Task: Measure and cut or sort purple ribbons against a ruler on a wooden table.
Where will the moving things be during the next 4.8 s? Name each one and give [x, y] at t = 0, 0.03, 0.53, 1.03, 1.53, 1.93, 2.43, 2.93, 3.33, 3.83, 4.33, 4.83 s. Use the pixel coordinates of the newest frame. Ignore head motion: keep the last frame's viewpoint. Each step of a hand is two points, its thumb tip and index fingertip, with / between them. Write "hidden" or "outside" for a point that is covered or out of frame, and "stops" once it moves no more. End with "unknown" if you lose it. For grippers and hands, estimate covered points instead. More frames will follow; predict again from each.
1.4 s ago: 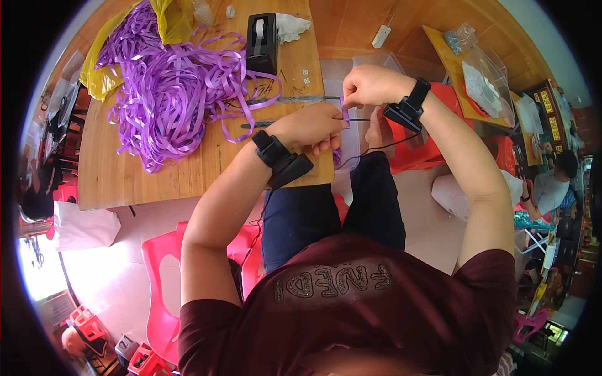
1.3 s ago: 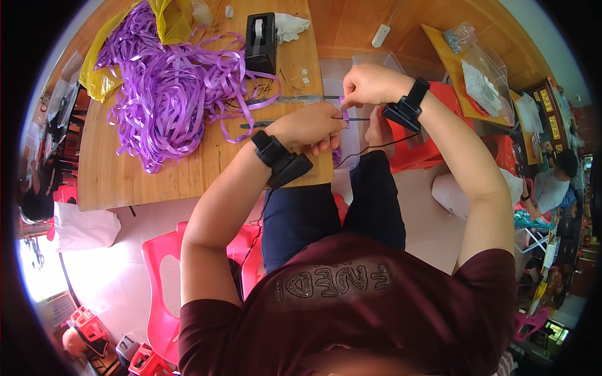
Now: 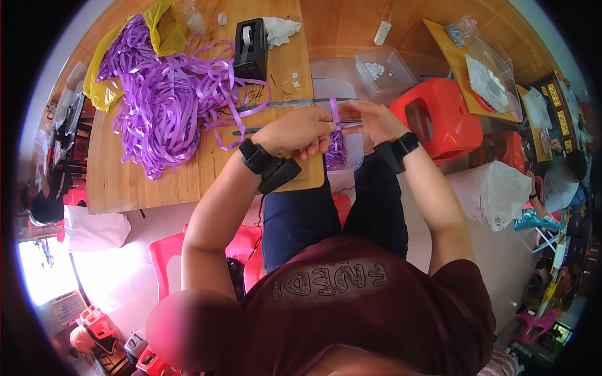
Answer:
purple ribbon loop: [335, 112] [335, 112] [335, 113] [339, 114] [336, 114] [363, 115] hidden hidden hidden hidden hidden hidden
purple ribbon loop: hidden hidden hidden hidden hidden hidden hidden hidden hidden [192, 44] [133, 30] [248, 135]
left hand: [334, 128]/[329, 139] [334, 128]/[327, 140] [334, 128]/[334, 134] [334, 129]/[332, 137] [335, 128]/[331, 138] [332, 123]/[336, 125] [259, 88]/[247, 85] [151, 57]/[165, 56] [188, 76]/[183, 75] [185, 43]/[181, 46] unknown
right hand: [356, 104]/[348, 109] [354, 105]/[346, 110] [335, 109]/[324, 111] [344, 97]/[330, 105] [343, 107]/[328, 110] [369, 104]/[358, 107] [361, 116]/[361, 109] [396, 108]/[395, 96] [279, 173]/[275, 165] [277, 178]/[274, 175] [272, 179]/[273, 177] [296, 129]/[301, 88]

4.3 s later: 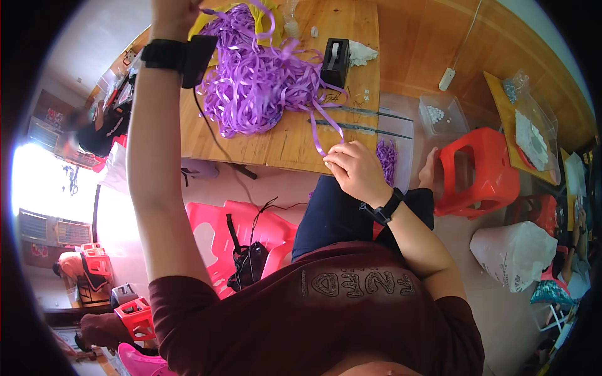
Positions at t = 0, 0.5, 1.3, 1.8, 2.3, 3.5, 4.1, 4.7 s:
purple ribbon loop: [263, 14] [337, 94] [424, 135] [421, 147] [405, 121] [382, 167] [385, 173] [387, 173]
left hand: outside [379, 52]/[368, 63] [401, 134]/[402, 139] [412, 171]/[418, 160] [398, 149]/[400, 146] [382, 202]/[378, 201] [382, 210]/[385, 209] [387, 219]/[379, 222]
right hand: [329, 164]/[330, 162] [361, 117]/[370, 91] [440, 149]/[435, 129] [424, 137]/[419, 131] [407, 115]/[400, 108] [374, 223]/[372, 225] [376, 227]/[373, 230] [386, 154]/[381, 152]

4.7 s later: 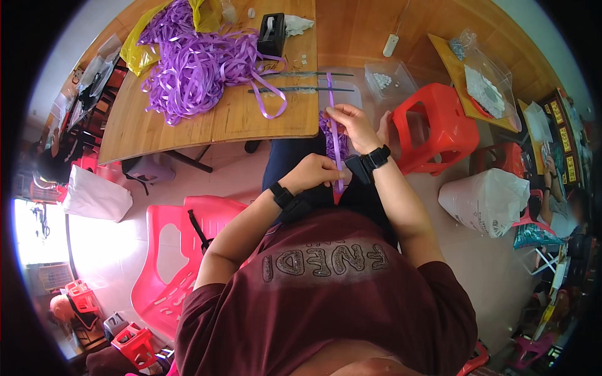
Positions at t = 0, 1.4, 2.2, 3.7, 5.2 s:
purple ribbon loop: [334, 130] [336, 77] [334, 92] [335, 81] [331, 87]
left hand: [343, 176]/[336, 181] [327, 111]/[332, 96] [329, 77]/[328, 78] [324, 63]/[325, 65] [328, 76]/[326, 78]
right hand: [330, 112]/[325, 111] [338, 65]/[329, 57] [332, 97]/[333, 107] [342, 79]/[339, 68] [334, 96]/[328, 98]

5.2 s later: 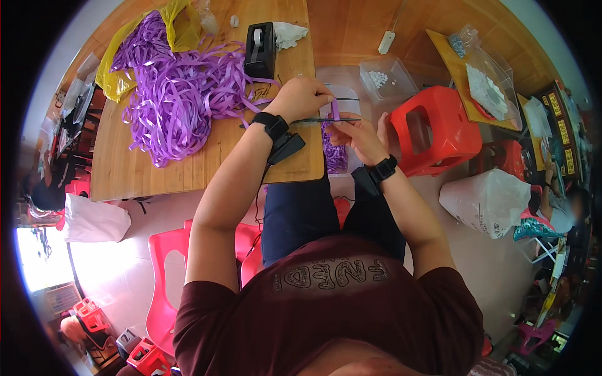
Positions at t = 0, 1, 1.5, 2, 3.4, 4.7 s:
left hand: [331, 99]/[329, 99] [331, 100]/[328, 98] [331, 100]/[328, 98] [332, 99]/[330, 99] [326, 93]/[322, 94] [341, 125]/[342, 137]
right hand: [339, 120]/[332, 122] [336, 123]/[337, 115] [328, 117]/[334, 110] [339, 123]/[336, 119] [338, 121]/[328, 128] [253, 43]/[260, 47]

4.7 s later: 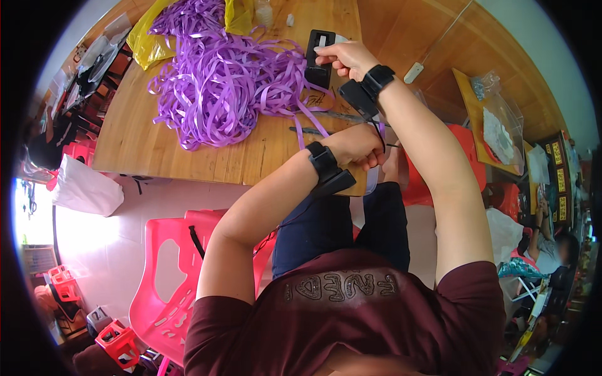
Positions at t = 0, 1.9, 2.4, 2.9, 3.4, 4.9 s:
left hand: [385, 150]/[382, 161] [383, 151]/[380, 157] [383, 152]/[379, 156] [382, 151]/[379, 155] [380, 150]/[380, 155] [244, 52]/[246, 54]
right hand: [318, 48]/[322, 53] [389, 136]/[381, 134] [404, 132]/[399, 132] [378, 135]/[372, 136] [388, 129]/[375, 129] [408, 129]/[408, 123]

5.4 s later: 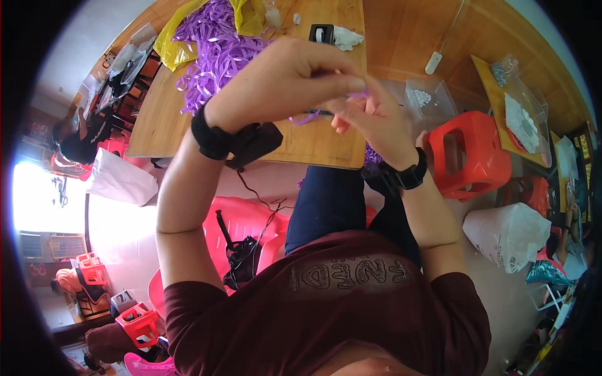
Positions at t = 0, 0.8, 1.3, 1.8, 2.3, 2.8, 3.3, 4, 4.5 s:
purple ribbon loop: [325, 111] [361, 129] [404, 139] [412, 134] [404, 136] [400, 112] [382, 115] [369, 163] [369, 152]
left hand: [346, 73]/[347, 71] [209, 55]/[208, 45] [381, 174]/[385, 169] [386, 132]/[389, 134] [404, 132]/[408, 142] [397, 151]/[400, 146] [381, 110]/[394, 98] [380, 156]/[377, 149] [371, 193]/[363, 190]
right hand: [345, 100]/[340, 77] [385, 156]/[380, 145] [420, 141]/[419, 130] [438, 141]/[437, 129] [409, 136]/[407, 122] [403, 105]/[397, 93] [378, 109]/[372, 103] [358, 203]/[353, 208] [358, 206]/[354, 211]

